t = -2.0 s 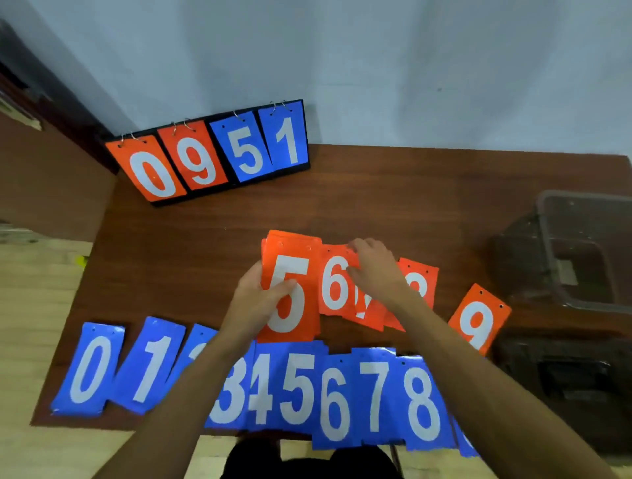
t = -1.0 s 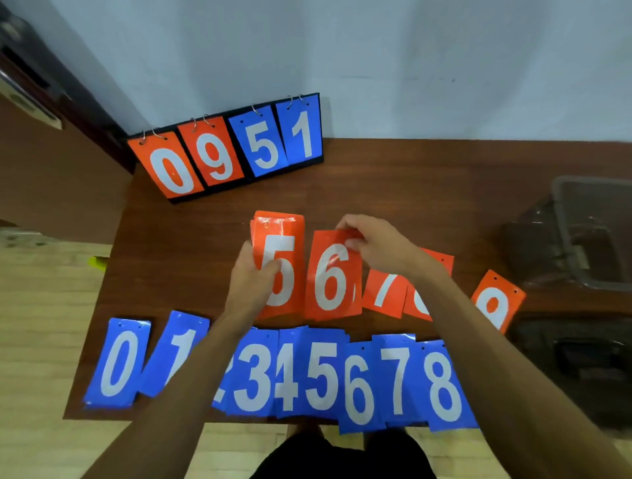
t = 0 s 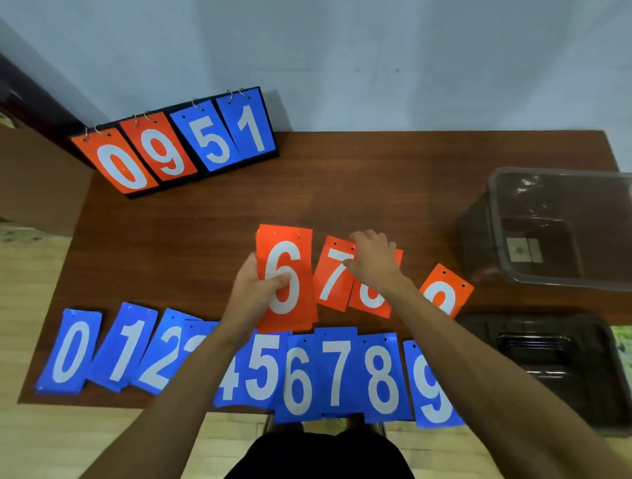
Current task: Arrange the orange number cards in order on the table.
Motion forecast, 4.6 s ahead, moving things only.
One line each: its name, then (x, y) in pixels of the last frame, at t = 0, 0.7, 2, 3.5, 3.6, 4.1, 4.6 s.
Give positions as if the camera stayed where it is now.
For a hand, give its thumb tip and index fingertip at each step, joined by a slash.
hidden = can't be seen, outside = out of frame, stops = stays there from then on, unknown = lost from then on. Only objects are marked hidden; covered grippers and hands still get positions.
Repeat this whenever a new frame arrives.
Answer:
stack of orange number cards: (285, 278) (264, 256) (328, 273) (374, 293) (362, 286) (309, 263) (288, 263)
orange number 6 card: (285, 277) (264, 256) hidden hidden hidden hidden hidden
orange number 8 card: (375, 287) (375, 287) (373, 280) (360, 281) (350, 276) (306, 251) hidden
orange number 9 card: (441, 295) (441, 295) (441, 295) (416, 298) (416, 294) (378, 276) (286, 263)
left hand: (290, 266)/(275, 249) (266, 247)/(252, 227) (333, 254)/(321, 240) (374, 282)/(359, 266) (361, 274)/(348, 260) (308, 248)/(299, 232) (283, 246)/(279, 232)
right hand: (347, 257)/(351, 234) (344, 238)/(336, 234) (385, 266)/(389, 242) (423, 286)/(437, 253) (423, 277)/(426, 247) (375, 230)/(366, 220) (317, 220)/(331, 213)

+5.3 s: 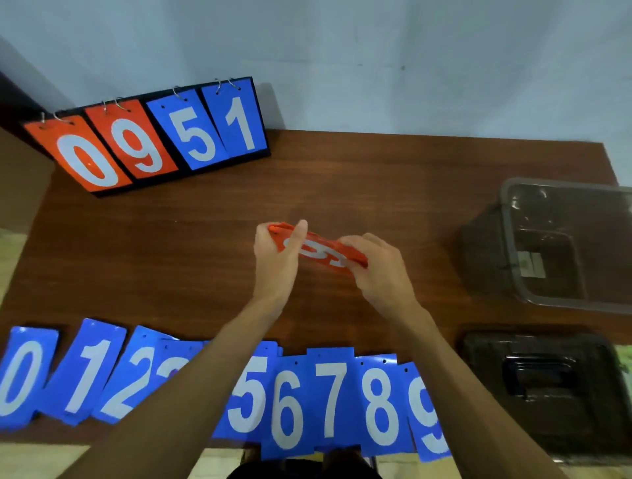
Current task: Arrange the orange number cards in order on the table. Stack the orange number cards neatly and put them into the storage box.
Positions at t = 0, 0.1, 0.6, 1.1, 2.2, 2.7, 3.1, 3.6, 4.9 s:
stack of orange number cards: (318, 250) (324, 248) (341, 255) (341, 251) (481, 245) (498, 250) (481, 255) (501, 253) (501, 253)
left hand: (307, 222)/(285, 219) (313, 220)/(289, 224) (311, 231)/(321, 233) (342, 259)/(328, 240) (480, 223)/(459, 184) (514, 261)/(501, 236) (519, 262)/(507, 240) (367, 255)/(370, 246) (32, 372)/outside
right hand: (337, 257)/(336, 237) (347, 253)/(342, 237) (373, 237)/(374, 237) (384, 229)/(372, 228) (542, 243)/(539, 231) (547, 247)/(542, 242) (522, 249)/(529, 248) (440, 211)/(429, 207) (87, 341)/(107, 305)

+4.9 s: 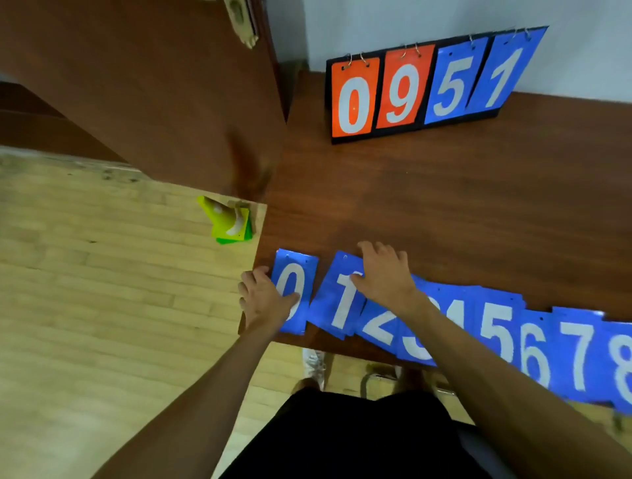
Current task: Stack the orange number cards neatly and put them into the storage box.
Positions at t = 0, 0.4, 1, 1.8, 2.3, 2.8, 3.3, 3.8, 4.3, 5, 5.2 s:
blue number 0 card: (291, 290) (292, 296) (295, 240) hidden hidden hidden hidden hidden hidden hidden hidden
blue number 1 card: (339, 294) (337, 299) (322, 264) (335, 273) (319, 264) hidden hidden hidden hidden hidden hidden
blue number 2 card: (380, 324) (380, 324) (380, 324) (380, 312) (367, 270) (367, 272) (379, 292) (373, 293) (349, 269) hidden hidden
blue number 3 card: (416, 342) (416, 342) (416, 342) (416, 342) (416, 342) (416, 342) (416, 342) (410, 323) (414, 268) (387, 291) (393, 301)
stack of blue number cards: hidden hidden hidden (338, 268) (322, 260) (355, 269) (379, 297) (379, 297) (352, 271) (386, 294) (393, 303)
left hand: (298, 293)/(264, 271) (296, 296)/(273, 280) (290, 240)/(296, 232) (342, 257)/(335, 246) (320, 251)/(315, 241) (348, 240)/(356, 239) (383, 288)/(376, 271) (383, 285)/(372, 275) (354, 259)/(343, 247) (387, 279)/(382, 265) (393, 289)/(389, 274)
right hand: (352, 273)/(360, 245) (351, 290)/(355, 255) (342, 235)/(336, 232) (390, 304)/(404, 262) (384, 243)/(381, 235) (391, 235)/(378, 221) (428, 260)/(420, 238) (418, 310)/(421, 271) (423, 245)/(420, 236) (441, 243)/(442, 239) (436, 286)/(445, 254)

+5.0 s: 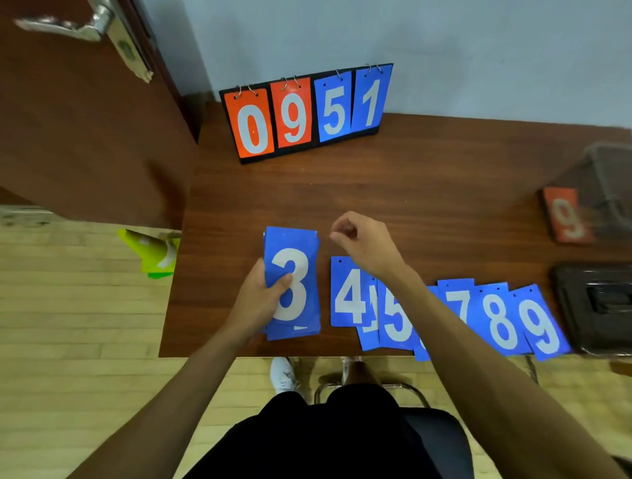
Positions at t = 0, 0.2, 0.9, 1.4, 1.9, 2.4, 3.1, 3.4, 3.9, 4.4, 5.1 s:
blue number 3 card: (291, 281) (302, 289) (316, 290) (270, 243) hidden hidden hidden hidden hidden hidden hidden
blue number 4 card: (350, 292) (350, 292) (365, 304) (344, 244) (341, 285) (387, 300) (363, 263) (385, 248) hidden hidden hidden
blue number 5 card: (397, 316) (397, 316) (397, 316) (397, 316) (397, 316) (401, 307) (398, 258) (400, 257) (390, 240) (406, 263) hidden
blue number 6 card: (423, 348) (423, 348) (423, 348) (423, 348) (423, 348) (423, 348) (423, 348) (423, 348) (408, 269) (453, 270) (405, 285)
stack of blue number cards: (291, 283) (301, 292) (314, 293) (267, 245) (326, 274) (362, 297) (334, 262) (360, 251) (378, 240) (396, 261) (417, 274)
left hand: (290, 269)/(285, 258) (299, 279)/(295, 267) (314, 281)/(307, 272) (265, 234)/(256, 229) (337, 267)/(329, 246) (363, 292)/(354, 280) (335, 258)/(322, 248) (363, 244)/(358, 234) (383, 237)/(369, 225) (399, 259)/(385, 245) (421, 269)/(409, 253)
right hand: (331, 233)/(333, 230) (343, 274)/(349, 246) (365, 288)/(358, 265) (345, 220)/(337, 211) (346, 249)/(338, 229) (400, 300)/(405, 266) (400, 239)/(397, 239) (398, 233)/(395, 227) (407, 238)/(400, 213) (466, 240)/(457, 235) (442, 242)/(441, 234)

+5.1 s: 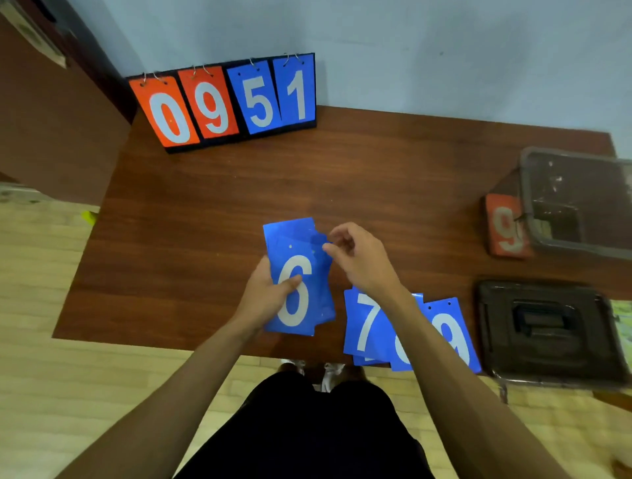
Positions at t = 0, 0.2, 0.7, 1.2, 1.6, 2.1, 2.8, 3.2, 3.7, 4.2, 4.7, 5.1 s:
blue number 6 card: (293, 287) (291, 289) (281, 303) (288, 255) hidden hidden hidden hidden hidden hidden hidden hidden
blue number 7 card: (365, 325) (365, 325) (352, 305) (362, 262) (339, 252) (351, 279) (351, 277) (378, 266) hidden hidden hidden hidden
blue number 8 card: (405, 344) (405, 344) (405, 344) (405, 344) (405, 344) (405, 344) (406, 282) (421, 273) (406, 280) (403, 294) (374, 254) (336, 252)
blue number 9 card: (451, 335) (451, 335) (451, 335) (451, 335) (451, 335) (451, 335) (451, 335) (451, 335) (451, 335) (453, 333) (443, 276) (374, 253)
stack of blue number cards: (297, 278) (294, 279) (284, 292) (292, 242) (328, 256) (351, 271) (348, 270) (377, 258) (397, 270) (394, 283) (366, 245) (346, 240)
left hand: (301, 273)/(294, 255) (294, 274)/(288, 259) (285, 289)/(278, 274) (290, 240)/(282, 229) (320, 231)/(327, 233) (354, 267)/(348, 252) (352, 269)/(341, 251) (377, 251)/(376, 239) (398, 263)/(390, 251) (398, 277)/(385, 267) (363, 240)/(368, 229) (342, 227)/(346, 222)
right hand: (325, 246)/(330, 237) (364, 301)/(370, 271) (347, 292)/(351, 273) (378, 247)/(366, 234) (349, 229)/(343, 212) (394, 258)/(394, 229) (413, 261)/(415, 260) (418, 242)/(417, 235) (433, 287)/(433, 262) (442, 317)/(440, 291) (429, 254)/(433, 247) (367, 215)/(383, 210)

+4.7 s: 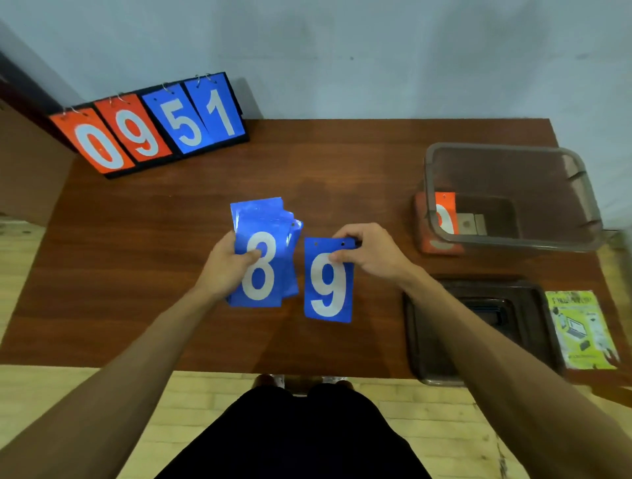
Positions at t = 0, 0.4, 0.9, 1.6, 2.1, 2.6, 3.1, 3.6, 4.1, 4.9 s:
blue number 8 card: (259, 263) (207, 262) hidden hidden hidden hidden hidden hidden hidden hidden
blue number 9 card: (329, 279) (248, 262) (202, 225) hidden hidden hidden hidden hidden hidden hidden
stack of blue number cards: (263, 253) (239, 251) (216, 222) (274, 229) (299, 236) (310, 231) (308, 234) (312, 234) (426, 183) (498, 216)
left hand: (261, 248)/(261, 238) (233, 238)/(239, 232) (208, 211)/(215, 212) (264, 198)/(238, 208) (276, 216)/(277, 210) (278, 216)/(289, 215) (292, 233)/(283, 221) (295, 214)/(289, 190) (417, 195)/(407, 186) (431, 190)/(423, 171)
right hand: (328, 257)/(332, 250) (255, 224)/(271, 217) (222, 236)/(244, 216) (297, 233)/(290, 217) (316, 231)/(313, 230) (336, 214)/(333, 223) (335, 217)/(330, 233) (320, 218)/(319, 213) (452, 187)/(443, 182) (517, 213)/(522, 213)

